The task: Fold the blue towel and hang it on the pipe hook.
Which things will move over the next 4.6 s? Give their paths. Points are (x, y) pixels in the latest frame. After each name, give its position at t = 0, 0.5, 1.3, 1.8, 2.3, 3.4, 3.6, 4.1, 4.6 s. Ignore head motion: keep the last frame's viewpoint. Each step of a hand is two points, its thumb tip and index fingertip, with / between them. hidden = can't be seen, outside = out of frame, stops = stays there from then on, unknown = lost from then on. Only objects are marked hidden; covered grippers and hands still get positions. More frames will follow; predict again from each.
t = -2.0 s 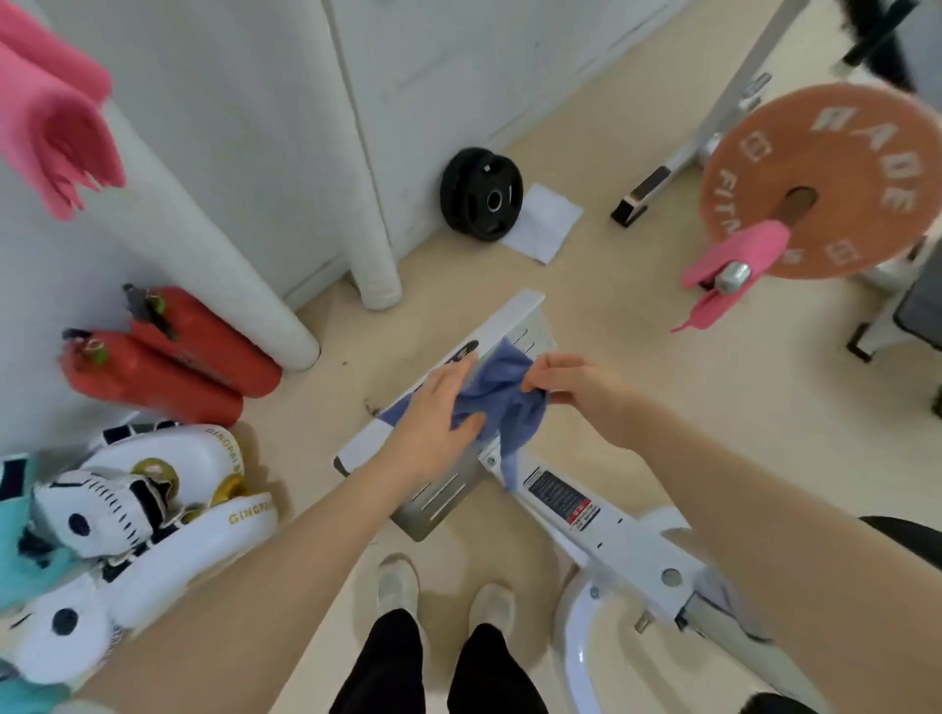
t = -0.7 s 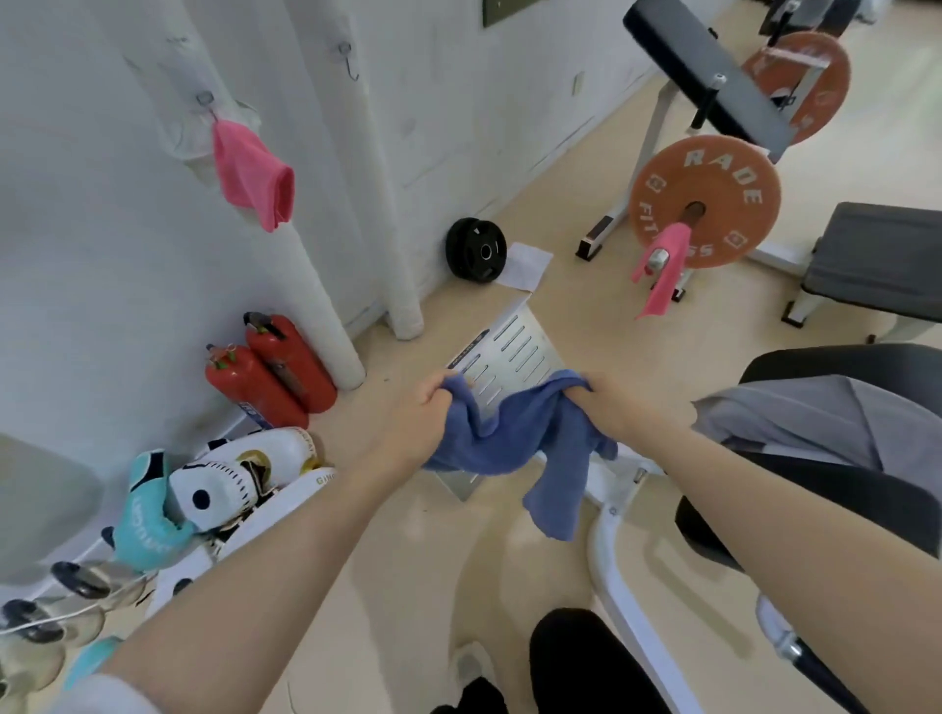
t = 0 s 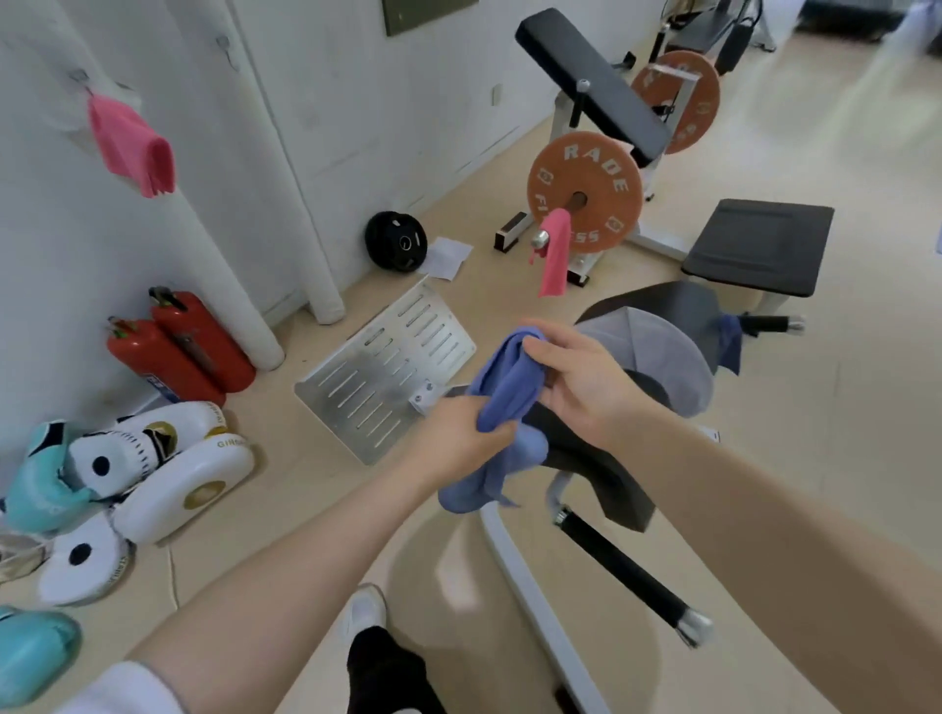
blue towel: (503, 415) (592, 450) (622, 398) (696, 415) (679, 429) (546, 392) (576, 388) (634, 383) (625, 384)
left hand: (507, 420)/(487, 439) (580, 324)/(585, 339) (594, 324)/(605, 316) (656, 382)/(673, 377) (626, 400)/(655, 380) (481, 332)/(504, 339) (527, 324)/(534, 325) (591, 322)/(619, 302) (563, 325)/(597, 300)
right hand: (523, 341)/(508, 327) (594, 396)/(611, 382) (658, 339)/(642, 325) (691, 374)/(650, 339) (689, 421)/(643, 387) (497, 333)/(534, 345) (530, 330)/(551, 344) (606, 356)/(619, 373) (606, 345)/(609, 345)

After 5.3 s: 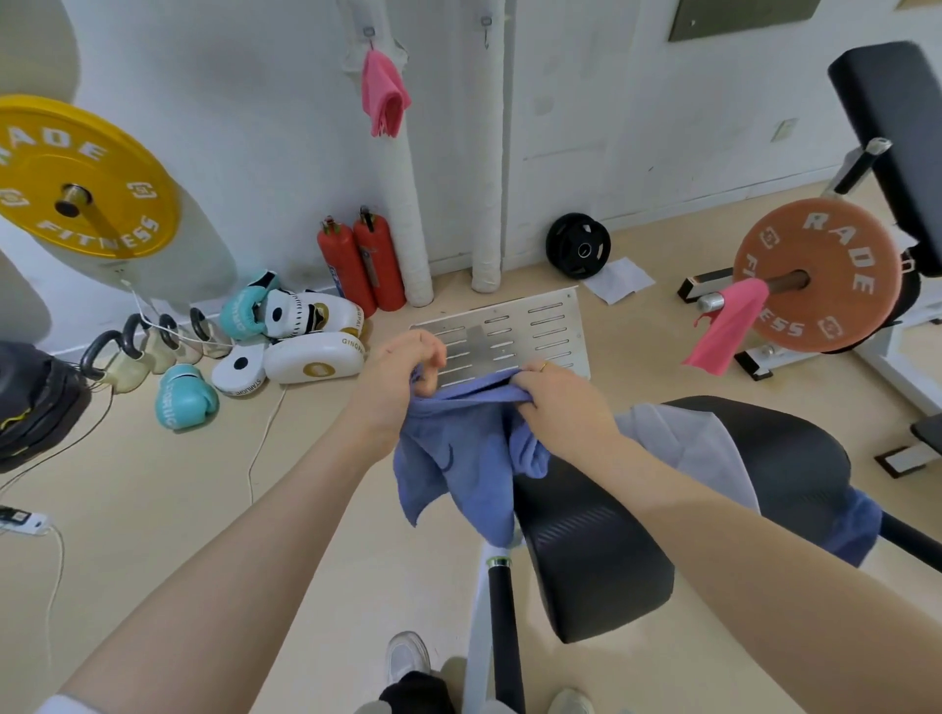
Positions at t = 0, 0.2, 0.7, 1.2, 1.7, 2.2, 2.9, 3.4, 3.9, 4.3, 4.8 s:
blue towel: (465, 445) (461, 458) (492, 411) (505, 412) (533, 422) (579, 447) (621, 422) (614, 424) (629, 434) (707, 506) (710, 524)
left hand: (426, 359)/(440, 369) (501, 424)/(482, 402) (441, 362)/(445, 381) (438, 373)/(468, 356) (465, 394)/(489, 391) (475, 403)/(495, 426) (515, 395)/(526, 389) (497, 388)/(518, 387) (510, 403)/(531, 409) (630, 471)/(649, 491) (709, 470)/(747, 478)
right hand: (523, 389)/(516, 393) (520, 376)/(504, 380) (570, 415)/(586, 424) (590, 395)/(574, 385) (635, 386)/(624, 364) (694, 401)/(668, 394) (733, 359)/(731, 381) (726, 394)/(723, 391) (800, 410)/(767, 391) (772, 420)/(795, 431) (696, 448)/(705, 437)

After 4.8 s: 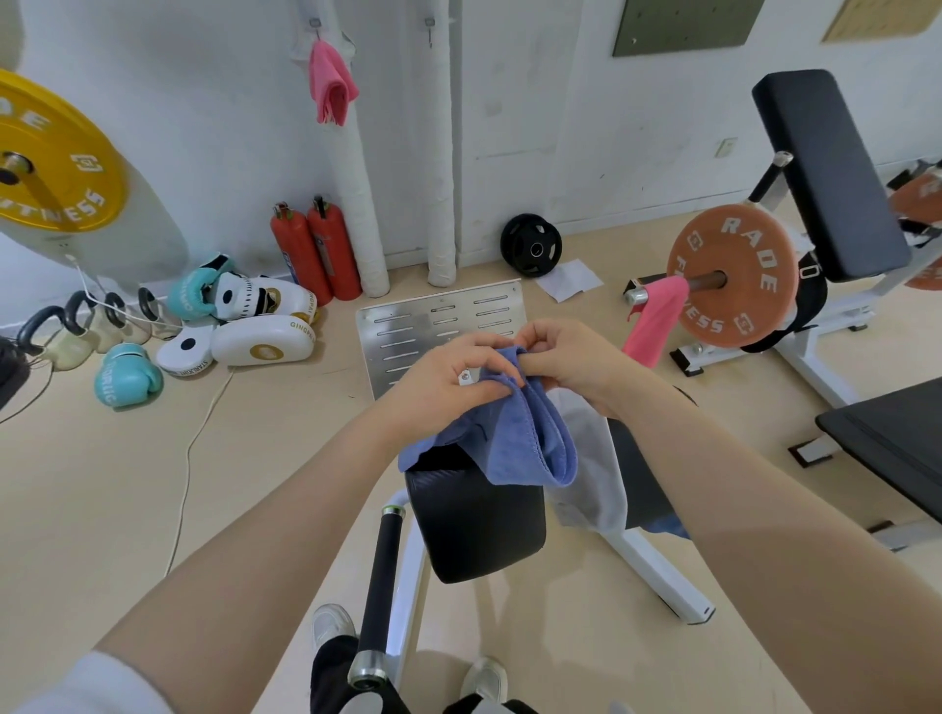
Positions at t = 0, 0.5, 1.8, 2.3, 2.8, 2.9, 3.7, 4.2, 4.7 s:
blue towel: (508, 430) (481, 395) (488, 455) (481, 444) (489, 466) (489, 468) (489, 481) (499, 486) (507, 494)
left hand: (510, 385)/(525, 383) (465, 339)/(479, 330) (433, 408)/(429, 399) (419, 374)/(411, 366) (431, 444)/(433, 457) (435, 455)/(436, 464) (461, 474)/(470, 480) (462, 478)/(474, 494) (485, 521)/(501, 528)
right hand: (511, 372)/(511, 358) (545, 397)/(551, 409) (516, 375)/(511, 382) (497, 358)/(497, 366) (520, 446)/(528, 444) (522, 454)/(538, 454) (531, 461)/(536, 469) (546, 466)/(549, 474) (549, 460)/(550, 470)

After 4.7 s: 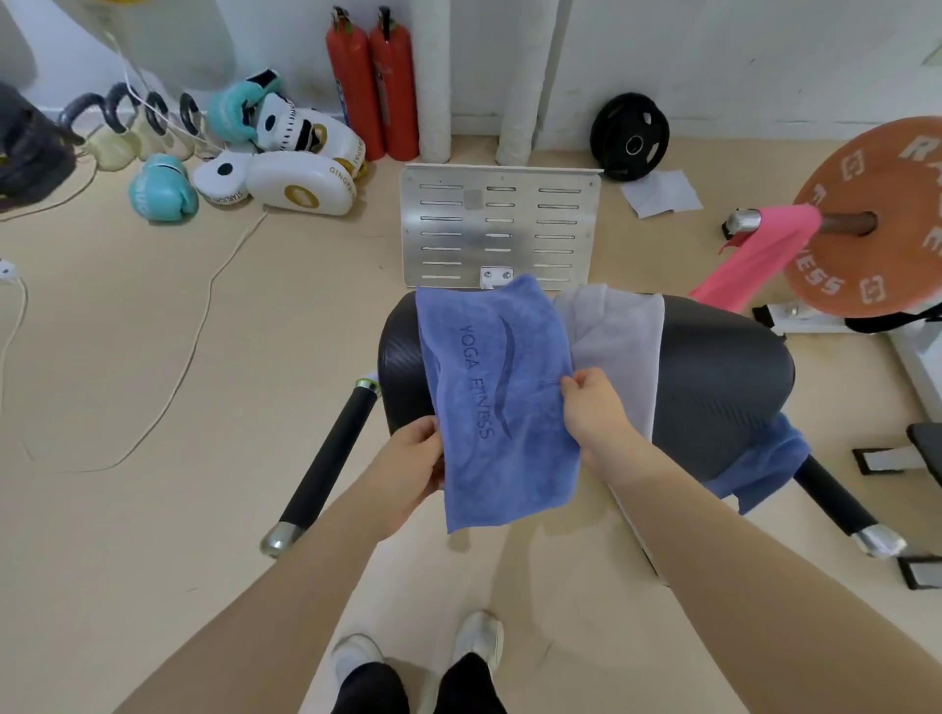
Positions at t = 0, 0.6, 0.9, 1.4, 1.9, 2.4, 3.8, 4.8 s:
blue towel: (497, 400) (492, 398) (503, 417) (553, 512) (523, 380) (506, 368) outside outside
left hand: (458, 424)/(477, 438) (455, 423)/(482, 438) (444, 449)/(451, 456) (426, 518)/(490, 507) (456, 346)/(454, 364) (438, 312)/(434, 298) outside outside
right hand: (564, 375)/(561, 388) (531, 413)/(527, 420) (550, 450)/(559, 432) (626, 533)/(569, 517) (580, 366)/(569, 396) (552, 335)/(568, 343) outside outside

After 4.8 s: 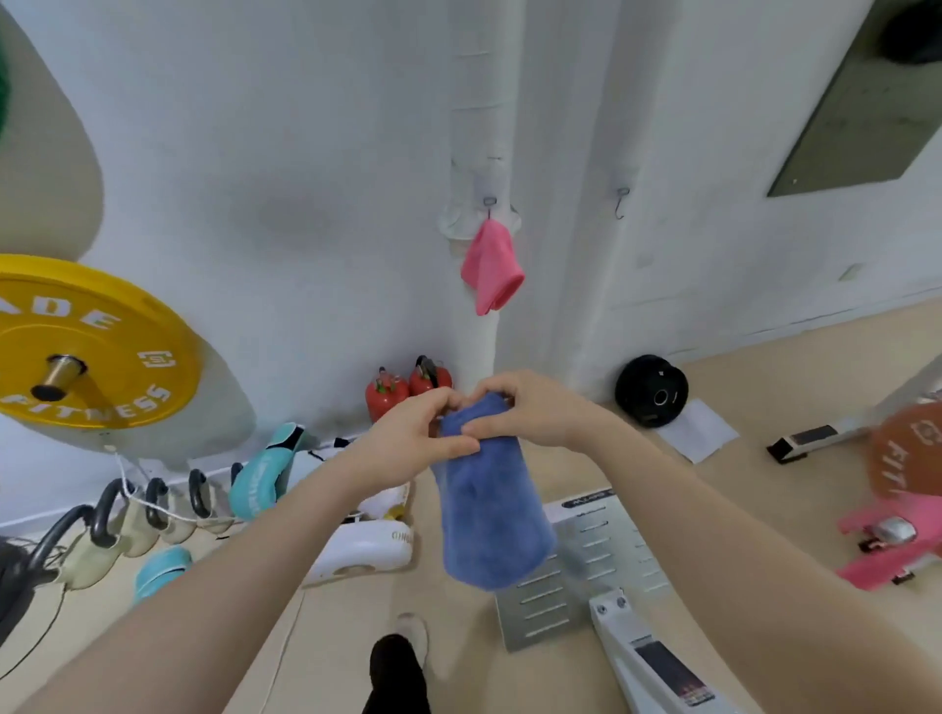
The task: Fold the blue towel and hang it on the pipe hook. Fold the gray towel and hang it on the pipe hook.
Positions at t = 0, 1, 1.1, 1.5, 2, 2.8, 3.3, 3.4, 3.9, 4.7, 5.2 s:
blue towel: (490, 498) (618, 247) (618, 250) (612, 263) stops
left hand: (489, 444)/(482, 421) (608, 202)/(612, 209) (607, 212)/(612, 218) (600, 212)/(596, 212) (562, 327)/(575, 326) outside outside outside outside unknown
right hand: (458, 427)/(469, 421) (643, 204)/(645, 190) (639, 210)/(647, 201) (636, 243)/(633, 248) (603, 345)/(595, 346) unknown

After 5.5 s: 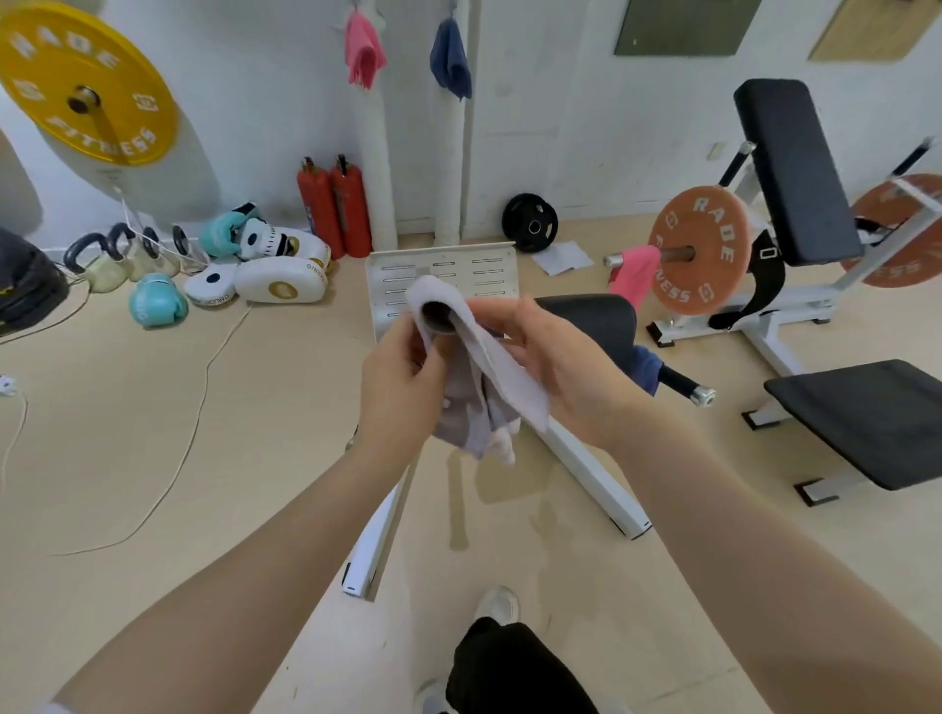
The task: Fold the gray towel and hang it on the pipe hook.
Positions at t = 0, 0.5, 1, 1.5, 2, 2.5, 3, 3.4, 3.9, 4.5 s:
gray towel: (474, 375) (440, 441) (519, 372) (587, 353) (590, 333) (593, 358) (578, 370) (600, 356) (561, 328) (557, 370)
left hand: (445, 325)/(451, 342) (441, 362)/(455, 368) (523, 313)/(533, 315) (614, 264)/(625, 276) (645, 284)/(650, 286) (628, 248)/(654, 255) (568, 289)/(588, 286) (644, 310)/(630, 325) (543, 238)/(529, 233) (560, 312)/(549, 322)
right hand: (498, 305)/(454, 315) (483, 352)/(483, 347) (548, 305)/(564, 299) (638, 241)/(612, 255) (662, 244)/(643, 254) (681, 248)/(682, 264) (691, 300)/(665, 295) (657, 246)/(648, 248) (605, 217)/(622, 213) (637, 325)/(637, 333)

